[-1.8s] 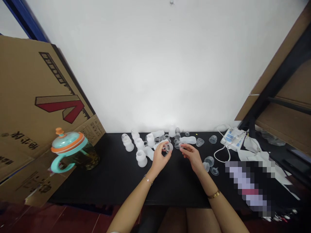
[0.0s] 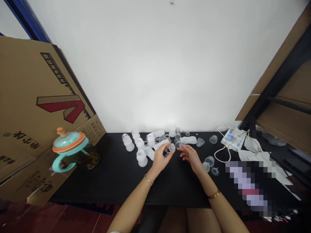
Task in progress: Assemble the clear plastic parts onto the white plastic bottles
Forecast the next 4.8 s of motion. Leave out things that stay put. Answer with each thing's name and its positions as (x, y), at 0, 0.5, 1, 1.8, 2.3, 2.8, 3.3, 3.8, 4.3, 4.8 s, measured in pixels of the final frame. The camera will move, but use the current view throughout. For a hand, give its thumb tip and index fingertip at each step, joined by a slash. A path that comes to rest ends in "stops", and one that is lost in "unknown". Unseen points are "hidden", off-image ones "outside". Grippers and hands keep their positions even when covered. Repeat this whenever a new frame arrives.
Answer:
small clear plastic insert: (179, 148) (179, 149) (178, 150) (176, 152) stops
left hand: (173, 151)/(171, 144) (174, 152)/(173, 145) (175, 153)/(174, 148) (175, 155)/(174, 149) (175, 152)/(175, 150) (173, 151)/(175, 150) (173, 151)/(175, 151) (174, 152)/(176, 150) (174, 152)/(176, 151) (172, 148)/(172, 148)
right hand: (182, 145)/(182, 148) (180, 148)/(179, 148) (179, 148)/(178, 149) (177, 151)/(176, 151) (178, 151)/(176, 151) (178, 148)/(176, 152) (177, 151)/(175, 151) (177, 150)/(176, 151) (177, 149)/(176, 150) (177, 152)/(175, 148)

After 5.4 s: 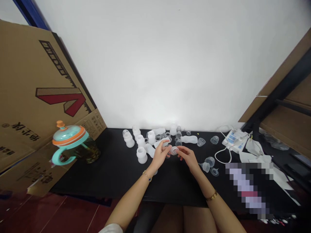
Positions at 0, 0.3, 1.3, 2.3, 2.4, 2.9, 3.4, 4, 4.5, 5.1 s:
left hand: (172, 146)/(170, 142) (176, 151)/(174, 144) (173, 153)/(175, 146) (173, 153)/(174, 148) stops

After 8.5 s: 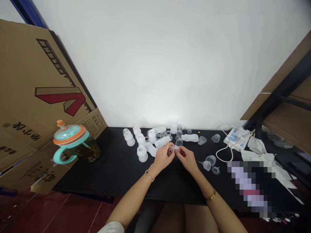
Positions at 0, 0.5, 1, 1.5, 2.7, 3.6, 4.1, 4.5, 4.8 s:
left hand: (173, 151)/(174, 146) (173, 150)/(174, 147) (173, 151)/(174, 146) (172, 150)/(174, 146) (174, 150)/(175, 151) (173, 150)/(173, 153) stops

